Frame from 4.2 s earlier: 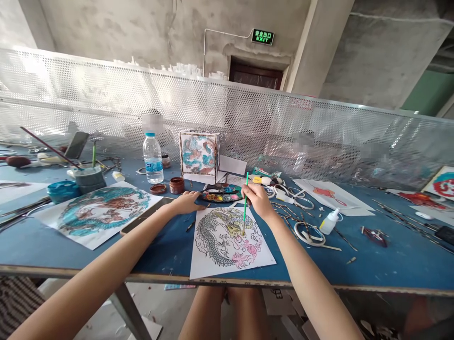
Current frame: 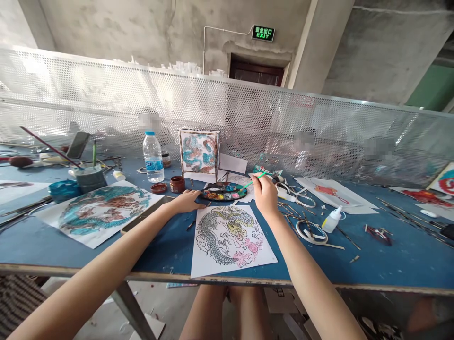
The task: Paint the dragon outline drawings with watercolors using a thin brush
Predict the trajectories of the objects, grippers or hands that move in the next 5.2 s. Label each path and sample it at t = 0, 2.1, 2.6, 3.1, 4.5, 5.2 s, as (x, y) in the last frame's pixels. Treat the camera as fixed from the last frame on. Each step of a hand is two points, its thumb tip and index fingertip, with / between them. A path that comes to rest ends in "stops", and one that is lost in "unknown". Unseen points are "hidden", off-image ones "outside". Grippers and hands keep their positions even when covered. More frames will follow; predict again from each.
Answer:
thin green paintbrush: (250, 184) (77, 149) (88, 152) hidden (228, 180) (232, 184)
left hand: (206, 206)/(202, 194) (86, 150)/(85, 147) (98, 139)/(94, 143) unknown
right hand: (254, 177)/(250, 180) (232, 194)/(228, 197) (232, 195)/(228, 199) (231, 195)/(227, 199) (231, 186)/(229, 181) (230, 186)/(227, 189)

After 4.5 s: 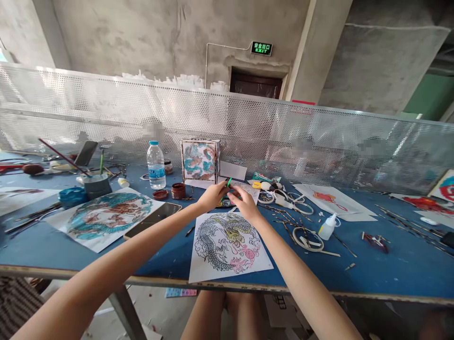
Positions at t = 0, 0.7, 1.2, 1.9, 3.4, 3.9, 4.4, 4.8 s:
thin green paintbrush: (227, 187) (231, 191) (230, 196) (230, 196) (231, 195) stops
left hand: (227, 188)/(230, 188) (202, 207)/(204, 199) (201, 211)/(204, 204) (200, 213)/(206, 204) (200, 213)/(207, 205) stops
right hand: (230, 193)/(228, 188) (228, 194)/(226, 196) (229, 195)/(226, 197) (229, 196)/(226, 197) (229, 196)/(226, 197) (229, 195)/(226, 197) (231, 194)/(228, 195) (233, 194)/(230, 195)

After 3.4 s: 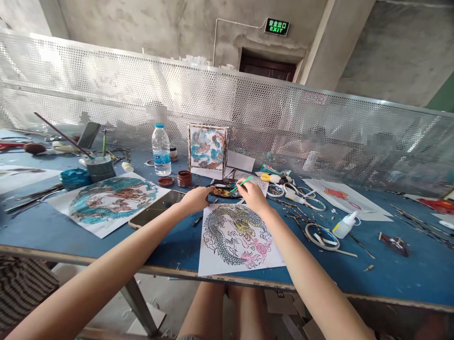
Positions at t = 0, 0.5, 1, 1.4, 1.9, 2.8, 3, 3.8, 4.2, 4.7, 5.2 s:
thin green paintbrush: (240, 185) (241, 185) (241, 182) (243, 184) (245, 185) (229, 193) (229, 193) (230, 194) (236, 192) stops
right hand: (238, 186)/(234, 187) (238, 185)/(234, 187) (241, 184)/(237, 185) (243, 184)/(239, 185) (244, 182)/(240, 185) (224, 195)/(222, 197) (224, 195)/(222, 197) (226, 194)/(224, 197) (232, 191)/(231, 197) stops

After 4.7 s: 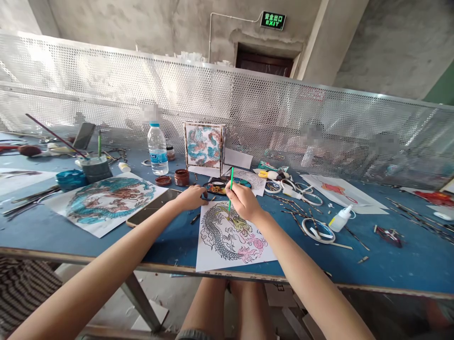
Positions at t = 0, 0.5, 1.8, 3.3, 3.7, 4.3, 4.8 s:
thin green paintbrush: (231, 193) (233, 190) (231, 191) (248, 194) stops
right hand: (227, 189)/(226, 195) (228, 188)/(227, 194) (228, 188)/(226, 192) (244, 194)/(242, 199) (243, 196)/(240, 199) (247, 195)/(244, 198) (247, 195)/(244, 200)

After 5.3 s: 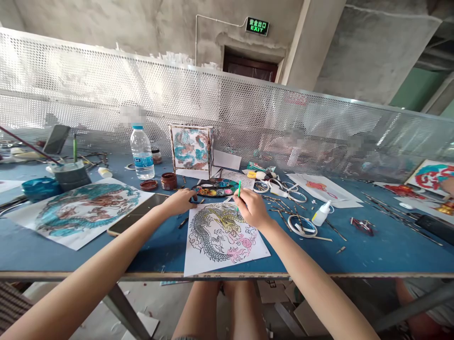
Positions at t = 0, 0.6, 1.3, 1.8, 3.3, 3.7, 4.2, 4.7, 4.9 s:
thin green paintbrush: (238, 196) (244, 194) (247, 195) (246, 195) (239, 198) (235, 201) (232, 204) stops

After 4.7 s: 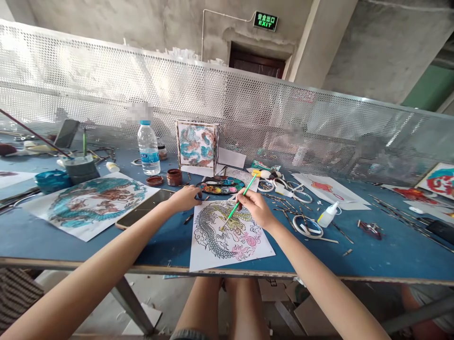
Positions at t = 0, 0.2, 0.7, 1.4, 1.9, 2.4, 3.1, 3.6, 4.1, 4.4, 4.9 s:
right hand: (238, 196)/(237, 203) (237, 196)/(237, 204) (238, 195)/(239, 202) (238, 196)/(238, 203) (238, 196)/(239, 204) (239, 195)/(239, 203) (237, 198)/(237, 206) (236, 200)/(237, 208) (238, 198)/(238, 206) (234, 202)/(235, 210) (233, 204)/(232, 212)

